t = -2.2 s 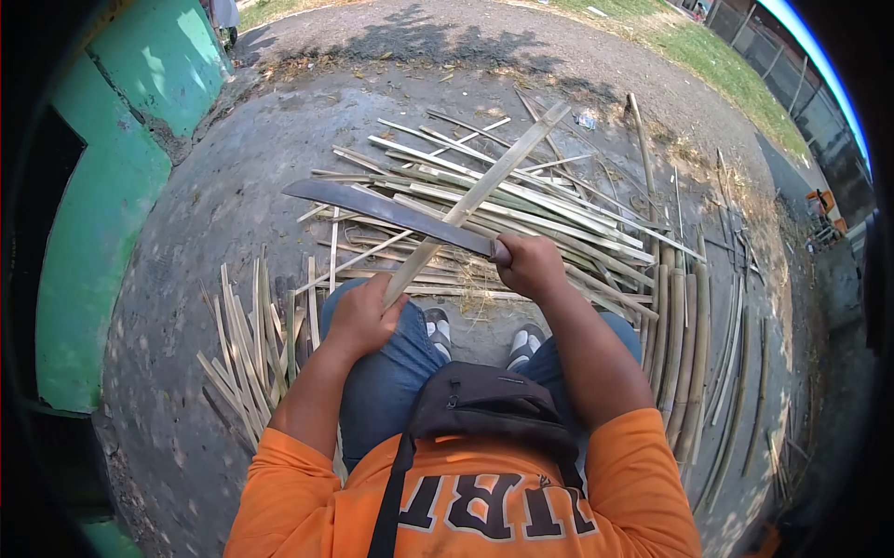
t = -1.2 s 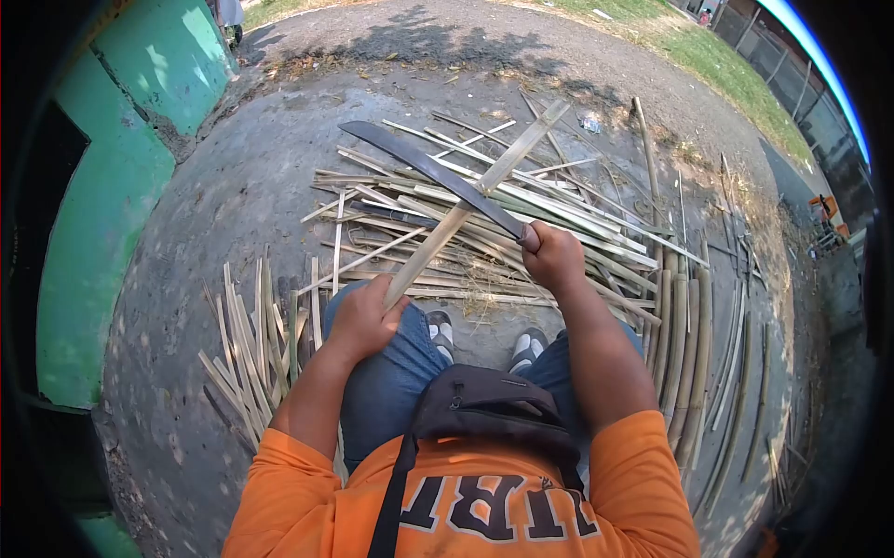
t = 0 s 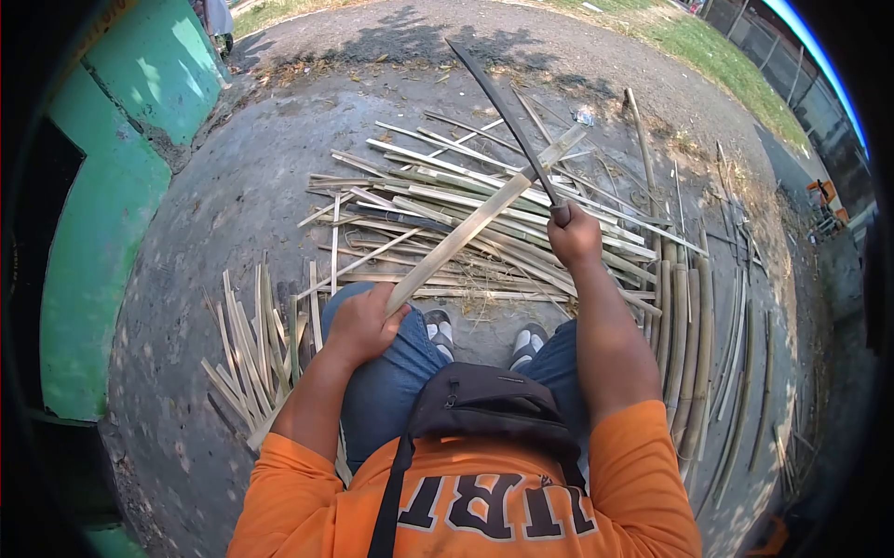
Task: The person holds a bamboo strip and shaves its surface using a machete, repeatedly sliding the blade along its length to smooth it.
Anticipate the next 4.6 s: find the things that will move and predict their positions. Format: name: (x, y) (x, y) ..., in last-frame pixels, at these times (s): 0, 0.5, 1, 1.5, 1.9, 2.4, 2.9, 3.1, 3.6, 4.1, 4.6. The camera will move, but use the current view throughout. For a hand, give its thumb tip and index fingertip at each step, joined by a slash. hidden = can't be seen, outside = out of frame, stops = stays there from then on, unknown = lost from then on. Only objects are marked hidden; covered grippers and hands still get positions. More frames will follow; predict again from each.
machete with long steel blade: (518, 135) (404, 231) (387, 266) (400, 252) (380, 285) (383, 276) (381, 253) (369, 282) (392, 223) (408, 206) (385, 268)
long flat bamboo strip: (478, 219) (470, 203) (467, 201) (462, 201) (463, 202) (458, 199) (445, 188) (449, 192) (459, 201) stops
right hand: (552, 214)/(556, 214) (506, 250)/(512, 245) (493, 259)/(498, 255) (498, 248)/(507, 247) (479, 270)/(485, 266) (483, 270)/(488, 265) (482, 261)/(489, 256) (472, 276)/(478, 272) (492, 256)/(498, 249) (496, 245)/(507, 240) (482, 259)/(489, 256)

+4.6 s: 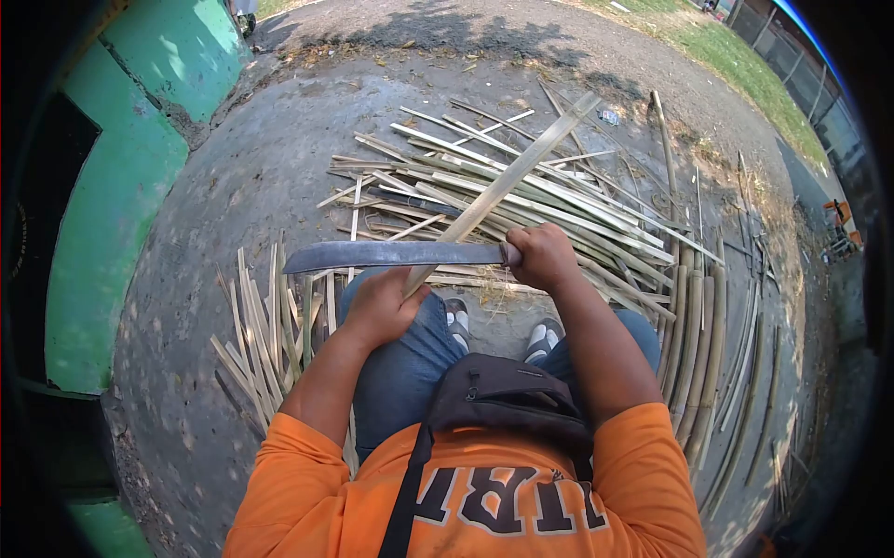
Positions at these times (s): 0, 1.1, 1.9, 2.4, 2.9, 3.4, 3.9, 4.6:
machete with long steel blade: (411, 252) (404, 249) (403, 233) (405, 226) (398, 240) (383, 273) (396, 229) (392, 265)
right hand: (509, 250)/(517, 247) (504, 259)/(512, 256) (504, 251)/(511, 248) (508, 247)/(514, 246) (500, 248)/(507, 245) (488, 270)/(492, 262) (499, 255)/(505, 246) (497, 262)/(499, 253)

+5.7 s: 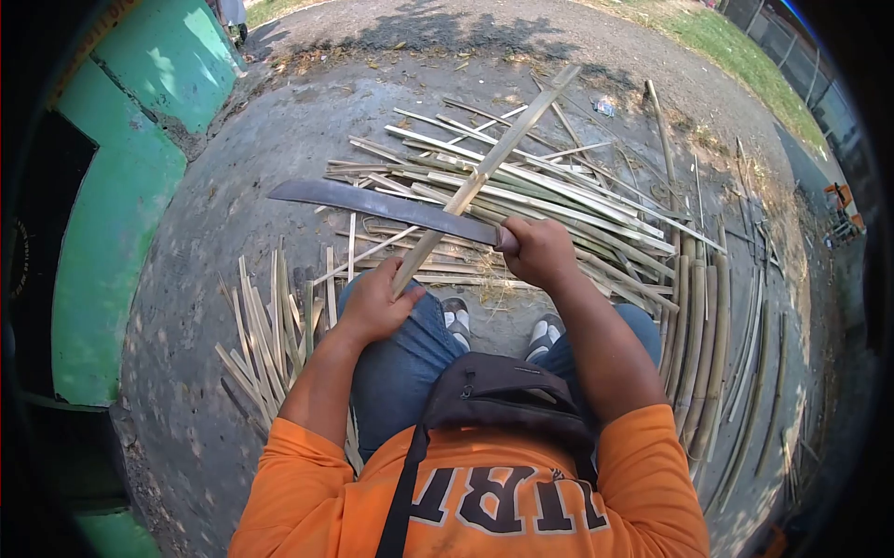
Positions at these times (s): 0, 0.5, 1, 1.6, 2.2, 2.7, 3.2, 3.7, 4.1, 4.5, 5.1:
machete with long steel blade: (401, 211) (446, 158) (426, 184) (396, 254) (395, 250) (454, 142) (478, 136) (411, 229) (447, 150) (465, 144) (411, 230)
right hand: (504, 245)/(508, 234) (529, 220)/(534, 213) (525, 222)/(533, 218) (500, 245)/(507, 240) (503, 250)/(506, 241) (531, 219)/(537, 211) (551, 207)/(558, 206) (519, 237)/(523, 233) (532, 220)/(535, 214) (547, 210)/(552, 209) (519, 235)/(519, 229)

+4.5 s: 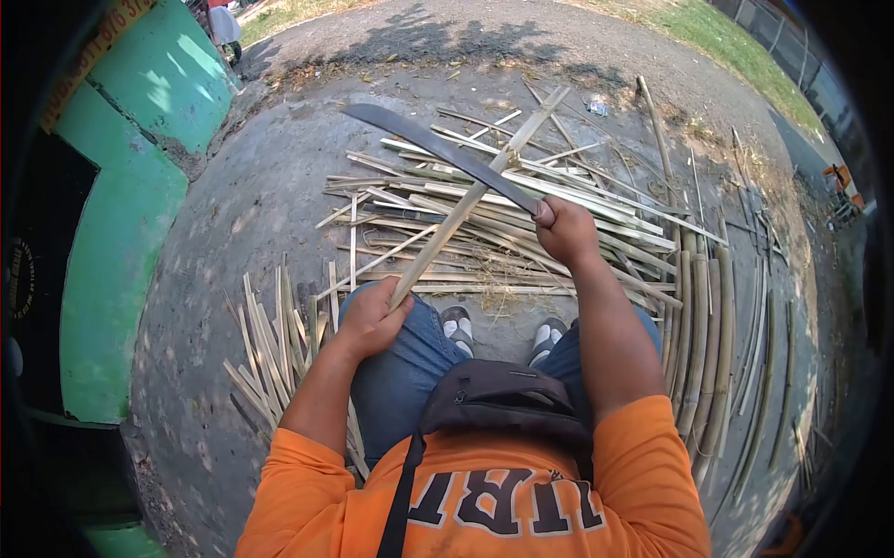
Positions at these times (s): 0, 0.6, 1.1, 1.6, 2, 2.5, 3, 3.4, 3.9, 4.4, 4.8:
machete with long steel blade: (454, 155) (405, 242) (403, 225) (516, 116) (417, 227) (421, 195) (528, 112) (419, 247) (489, 121) (404, 184) (391, 241)
long flat bamboo strip: (472, 195) (475, 196) (475, 189) (483, 202) (482, 200) (482, 196) (479, 195) (491, 206) (488, 199) (460, 187) (452, 201)
left hand: (411, 299)/(407, 292) (410, 300)/(405, 293) (411, 299)/(407, 292) (416, 302)/(409, 295) (410, 305)/(407, 298) (410, 303)/(406, 298) (409, 303)/(406, 295) (410, 311)/(407, 302) (409, 308)/(406, 300) (394, 327)/(391, 325) (402, 330)/(388, 330)
right hand: (539, 215)/(543, 213) (512, 241)/(511, 235) (509, 241)/(512, 234) (567, 202)/(568, 199) (526, 231)/(530, 226) (525, 229)/(527, 221) (570, 205)/(576, 203) (527, 230)/(529, 222) (555, 201)/(560, 197) (509, 234)/(507, 219) (506, 251)/(501, 237)

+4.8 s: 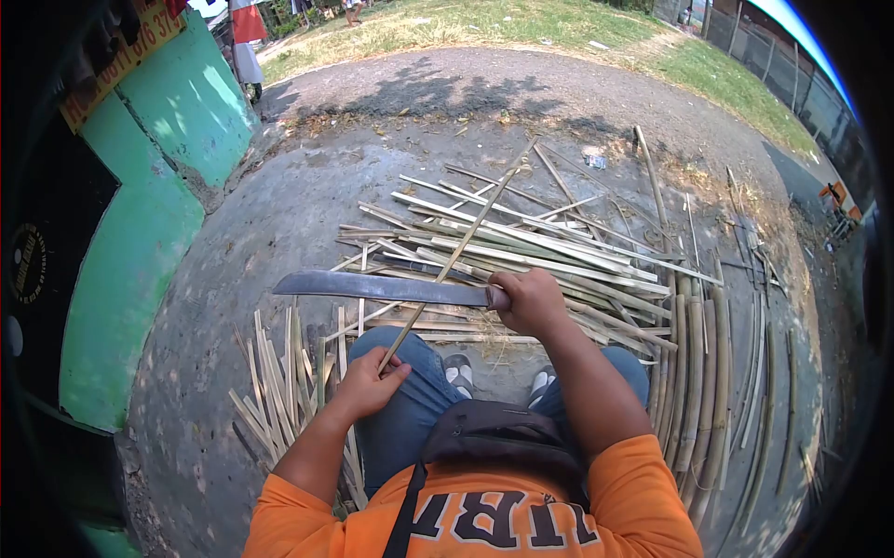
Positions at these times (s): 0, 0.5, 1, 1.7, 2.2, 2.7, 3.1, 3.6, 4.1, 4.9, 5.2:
machete with long steel blade: (400, 289) (477, 194) (481, 203) (439, 235) (478, 186) (446, 216) (447, 210) (481, 190) (483, 180) (457, 194) (428, 248)
long flat bamboo strip: (454, 255) (452, 256) (445, 295) (438, 265) (448, 271) (450, 273) (450, 271) (453, 281) (450, 278) stops
left hand: (407, 368)/(394, 368) (404, 359)/(388, 369) (385, 383)/(371, 391) (394, 376)/(382, 376) stops
right hand: (501, 300)/(496, 288) (540, 259)/(544, 256) (535, 260)/(539, 264) (530, 277)/(530, 266) (542, 257)/(547, 256) (529, 267)/(533, 264) (531, 259)/(537, 260) (548, 254)/(551, 256) (535, 255)/(538, 257) (532, 262)/(533, 258) (521, 271)/(527, 269)

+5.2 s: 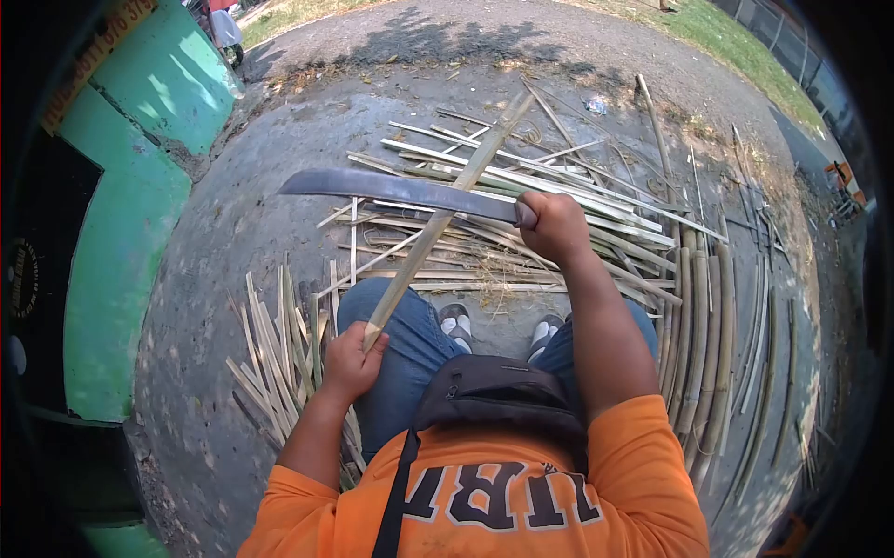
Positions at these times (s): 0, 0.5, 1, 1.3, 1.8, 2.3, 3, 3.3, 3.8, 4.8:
machete with long steel blade: (416, 191) (420, 179) (488, 105) (408, 187) (422, 154) (377, 246) (381, 228) (371, 264) (383, 243) (384, 240)
long flat bamboo strip: (439, 220) (437, 215) (446, 218) (431, 212) (421, 204) (423, 207) stops
left hand: (386, 334)/(372, 336) (388, 332)/(374, 337) (387, 335)/(376, 340) (380, 334)/(370, 341) (376, 336)/(364, 344) (406, 341)/(388, 332) (406, 348)/(391, 331) (398, 349)/(393, 331) stops
right hand: (519, 214)/(527, 212) (521, 217)/(525, 212) (539, 196)/(543, 196) (513, 215)/(515, 207) (520, 213)/(521, 201) (487, 257)/(486, 246) (480, 250)/(483, 241) (475, 267)/(472, 253) (484, 254)/(485, 245) (494, 256)/(488, 246)

